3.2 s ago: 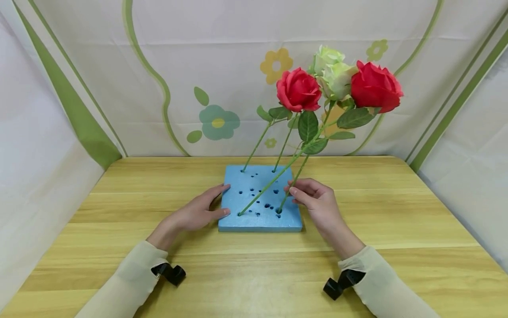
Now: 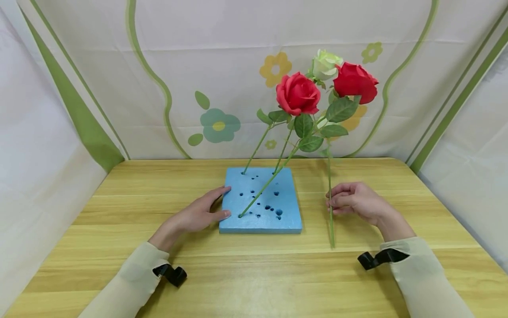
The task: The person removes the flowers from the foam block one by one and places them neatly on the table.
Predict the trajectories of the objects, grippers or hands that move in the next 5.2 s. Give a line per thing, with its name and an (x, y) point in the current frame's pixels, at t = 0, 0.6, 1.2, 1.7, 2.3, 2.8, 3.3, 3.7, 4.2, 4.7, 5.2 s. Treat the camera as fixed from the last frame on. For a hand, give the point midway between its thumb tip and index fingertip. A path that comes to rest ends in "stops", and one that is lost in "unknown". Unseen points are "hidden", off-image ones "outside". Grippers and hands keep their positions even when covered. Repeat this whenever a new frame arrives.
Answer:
pale green rose with short stem: (329, 177) (332, 190) (329, 198) (326, 200) stops
right hand: (331, 200) (334, 208) (333, 213) (333, 209) (336, 200) (334, 184) (325, 173) (305, 177) (290, 167) (280, 168) (279, 170)

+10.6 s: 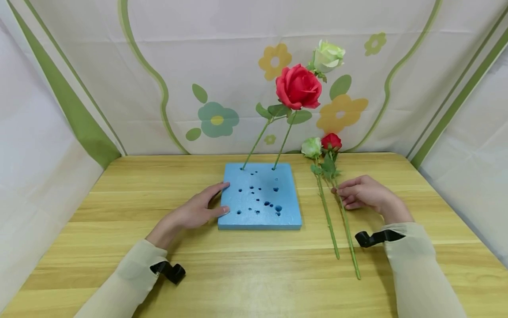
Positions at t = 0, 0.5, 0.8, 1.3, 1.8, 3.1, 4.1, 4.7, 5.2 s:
red rose with long stem: (340, 201) (338, 201) (338, 201) (338, 202) (337, 161) stops
right hand: (338, 191) (338, 191) (338, 190) (341, 187) (344, 182) (329, 167) (307, 162) (293, 150) (287, 139)

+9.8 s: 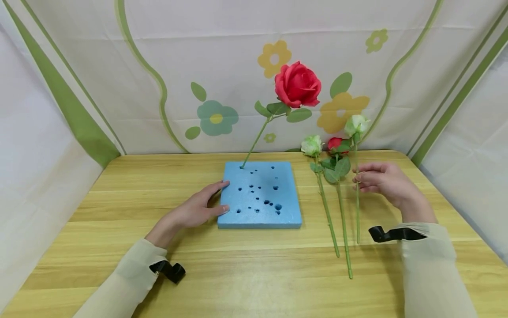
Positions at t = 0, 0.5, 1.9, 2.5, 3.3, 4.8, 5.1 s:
pale green rose with slender stem: (357, 178) (360, 186) (356, 191) stops
red rose with wide open bloom: (269, 118) (269, 118) (269, 118) (269, 118) (269, 118) (298, 115) hidden
right hand: (359, 175) (360, 183) (342, 162) (313, 156) (268, 142) (271, 135) unknown

